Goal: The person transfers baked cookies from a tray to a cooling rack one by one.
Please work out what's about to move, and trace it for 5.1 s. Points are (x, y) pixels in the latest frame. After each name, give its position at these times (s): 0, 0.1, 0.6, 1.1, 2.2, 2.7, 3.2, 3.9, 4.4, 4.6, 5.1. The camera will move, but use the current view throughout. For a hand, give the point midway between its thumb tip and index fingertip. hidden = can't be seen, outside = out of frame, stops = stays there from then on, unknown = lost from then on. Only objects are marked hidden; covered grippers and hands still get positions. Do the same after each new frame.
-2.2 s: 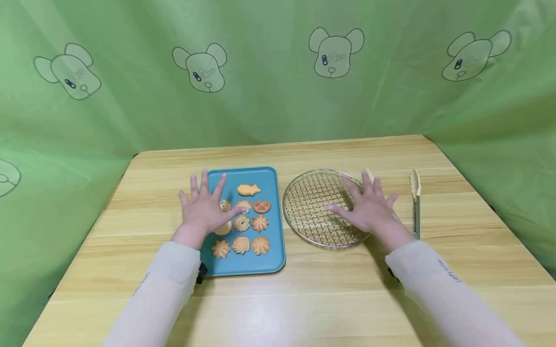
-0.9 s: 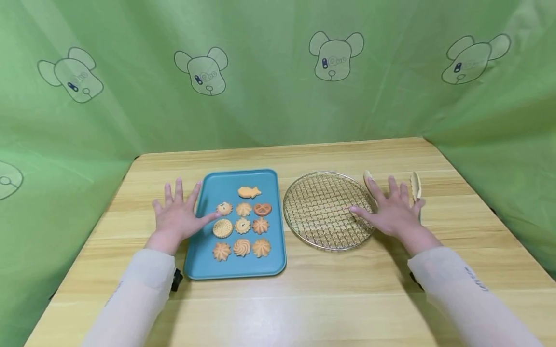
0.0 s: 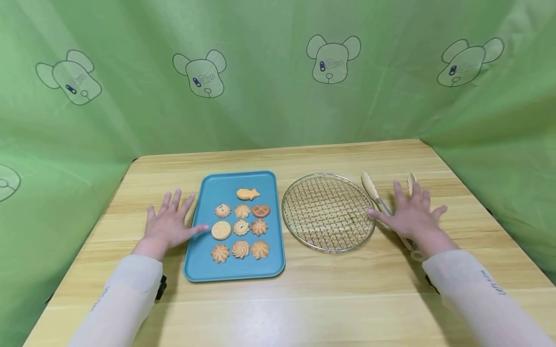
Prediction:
metal tongs with cream tips: (384, 208) (384, 208) (384, 208) (384, 208) (389, 206) (398, 202) (393, 204) (357, 213) (342, 218) (337, 222) (328, 223)
left hand: (215, 208) (215, 209) (216, 213) (219, 219) unknown
right hand: (394, 194) (397, 195) (408, 195) (413, 201) (415, 209) (425, 203) (415, 202) (379, 203) (360, 205) (354, 206) (344, 207)

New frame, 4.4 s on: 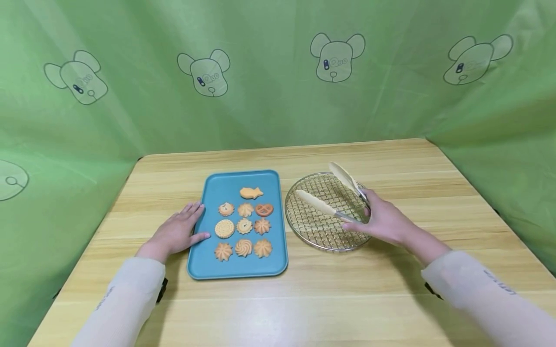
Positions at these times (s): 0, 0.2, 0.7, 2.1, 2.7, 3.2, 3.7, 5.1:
metal tongs with cream tips: (346, 218) (340, 222) (331, 223) (308, 248) (307, 247) (306, 247) (307, 247) (328, 214)
ridged flower-shaped cookie: (263, 248) (263, 248) (263, 248) (263, 248) (263, 248) (263, 248) (263, 245) (291, 194)
right hand: (364, 204) (358, 206) (347, 206) (317, 236) (315, 238) (315, 238) (317, 237) (343, 207)

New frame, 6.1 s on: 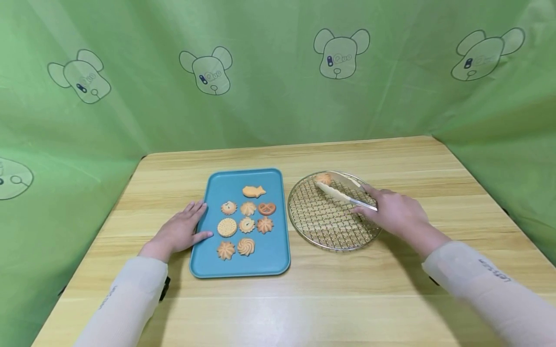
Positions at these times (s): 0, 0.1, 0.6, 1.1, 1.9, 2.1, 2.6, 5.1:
metal tongs with cream tips: (357, 202) (359, 202) (365, 201) (366, 201) (356, 202) (353, 203) (341, 206) (289, 253)
ridged flower-shaped cookie: (323, 179) (326, 179) (335, 179) stops
right hand: (370, 194) (371, 193) (378, 192) (380, 193) (379, 191) (376, 191) (364, 194) (301, 239)

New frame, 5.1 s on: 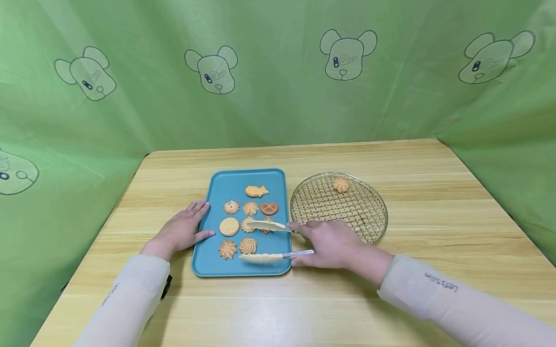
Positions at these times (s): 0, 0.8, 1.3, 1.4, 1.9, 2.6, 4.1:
metal tongs with cream tips: (291, 254) (289, 255) (289, 252) (289, 252) (293, 249) (302, 237) (344, 215)
swirl rosette cookie: (248, 247) (248, 247) (248, 245) (248, 245) (251, 240) (262, 223) (310, 195)
right hand: (303, 241) (301, 245) (302, 244) (303, 244) (306, 241) (317, 229) (362, 209)

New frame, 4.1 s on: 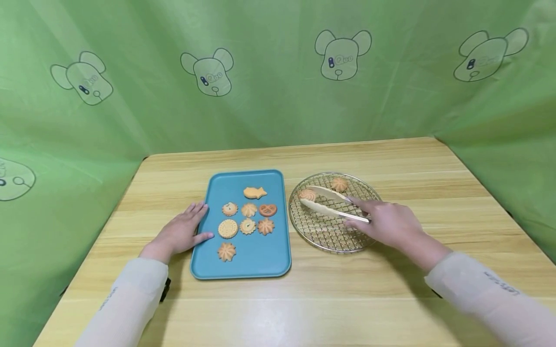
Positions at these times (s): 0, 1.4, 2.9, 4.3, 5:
metal tongs with cream tips: (342, 215) (386, 210) (390, 212) (357, 215) (330, 222)
swirl rosette cookie: (308, 196) (352, 188) (358, 192) stops
right hand: (360, 209) (402, 202) (408, 203) (377, 201) (349, 205)

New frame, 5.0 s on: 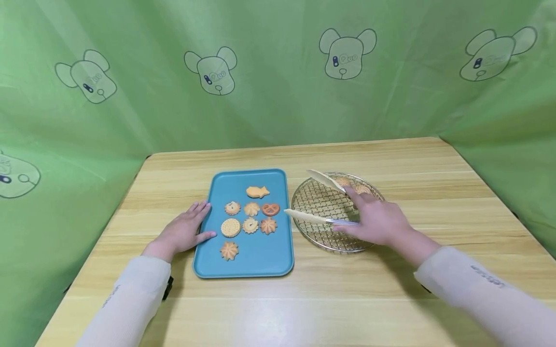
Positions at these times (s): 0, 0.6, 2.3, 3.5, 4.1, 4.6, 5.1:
metal tongs with cream tips: (334, 222) (317, 229) (305, 237) (305, 234) (313, 225) (326, 217) (339, 209)
ridged flower-shaped cookie: (268, 226) (268, 226) (268, 226) (268, 223) (274, 211) (289, 200) (303, 191)
right hand: (352, 205) (334, 213) (319, 228) (319, 226) (327, 218) (340, 210) (353, 203)

